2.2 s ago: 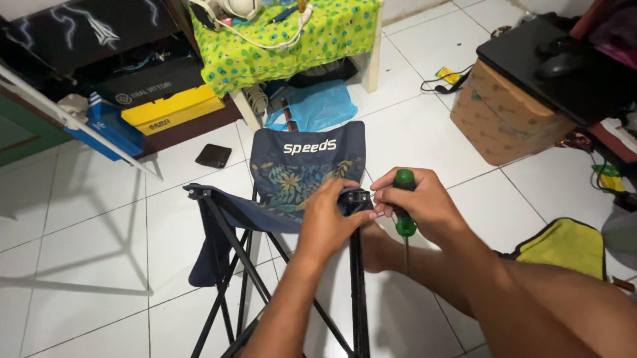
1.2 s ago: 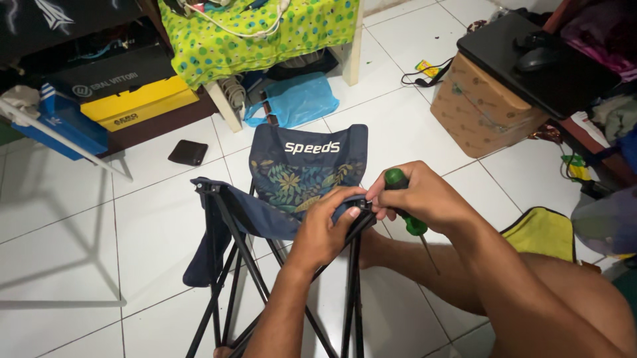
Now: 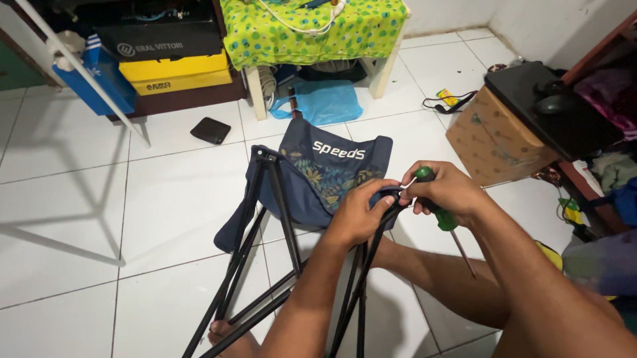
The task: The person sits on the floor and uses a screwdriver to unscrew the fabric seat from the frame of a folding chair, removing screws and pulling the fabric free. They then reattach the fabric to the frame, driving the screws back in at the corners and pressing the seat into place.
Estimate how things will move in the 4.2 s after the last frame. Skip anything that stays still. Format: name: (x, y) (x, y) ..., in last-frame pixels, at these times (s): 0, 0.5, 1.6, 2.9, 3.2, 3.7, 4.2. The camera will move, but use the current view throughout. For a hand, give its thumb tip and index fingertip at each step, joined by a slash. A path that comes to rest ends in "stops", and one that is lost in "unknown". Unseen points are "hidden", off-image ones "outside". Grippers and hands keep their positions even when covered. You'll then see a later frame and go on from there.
green-handled screwdriver: (443, 215) (441, 217) (429, 216) (421, 158) (426, 201) (441, 170) (428, 173)
right hand: (408, 194)/(405, 186) (407, 195)/(397, 184) (401, 187)/(401, 185) (422, 143)/(423, 118) (415, 179)/(432, 171) (450, 146)/(464, 142) (422, 164)/(435, 153)

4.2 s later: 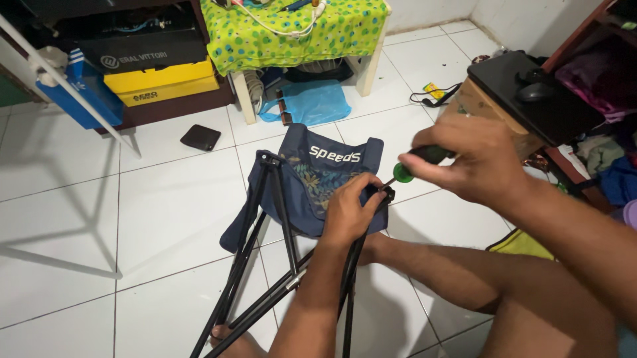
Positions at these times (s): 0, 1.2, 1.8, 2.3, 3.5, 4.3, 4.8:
green-handled screwdriver: (412, 167) hidden (386, 167) (395, 167) (386, 169) (379, 175) (380, 175)
right hand: (406, 158)/(418, 147) (363, 165)/(364, 130) (381, 171)/(389, 139) (390, 157)/(410, 139) (377, 165)/(396, 141) (379, 174)/(382, 145) (385, 173)/(395, 153)

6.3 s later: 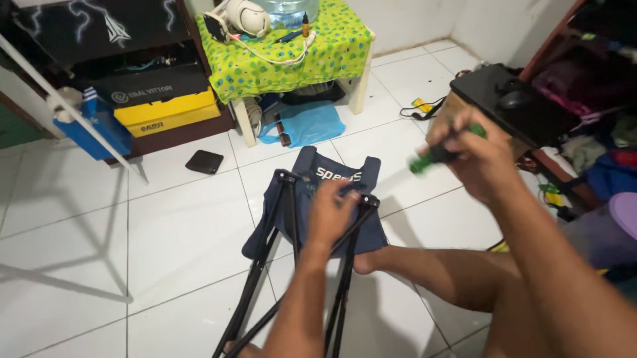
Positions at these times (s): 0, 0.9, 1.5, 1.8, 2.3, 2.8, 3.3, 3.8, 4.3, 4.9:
navy leaf-print folding chair: (311, 229) (294, 200) (256, 181) (260, 175) (255, 156) (262, 160) (258, 168) (261, 163) (261, 166) (229, 157)
green-handled screwdriver: (430, 158) (400, 229) (379, 256) (361, 236) hidden hidden hidden (365, 224) (368, 238) (371, 253)
left hand: (354, 194)/(345, 181) (225, 185)/(209, 187) (220, 286)/(195, 274) (250, 259)/(217, 239) (263, 183)/(233, 160) (257, 181)/(242, 168) (282, 215)/(261, 189) (231, 258)/(208, 238) (219, 251)/(186, 234) (197, 272)/(159, 263)
right hand: (451, 147)/(453, 134) (367, 215)/(365, 196) (365, 261)/(359, 237) (356, 247)/(353, 241) (286, 194)/(282, 157) (292, 174)/(301, 158) (296, 241)/(293, 207) (348, 236)/(360, 224) (332, 223)/(334, 215) (319, 232)/(333, 197)

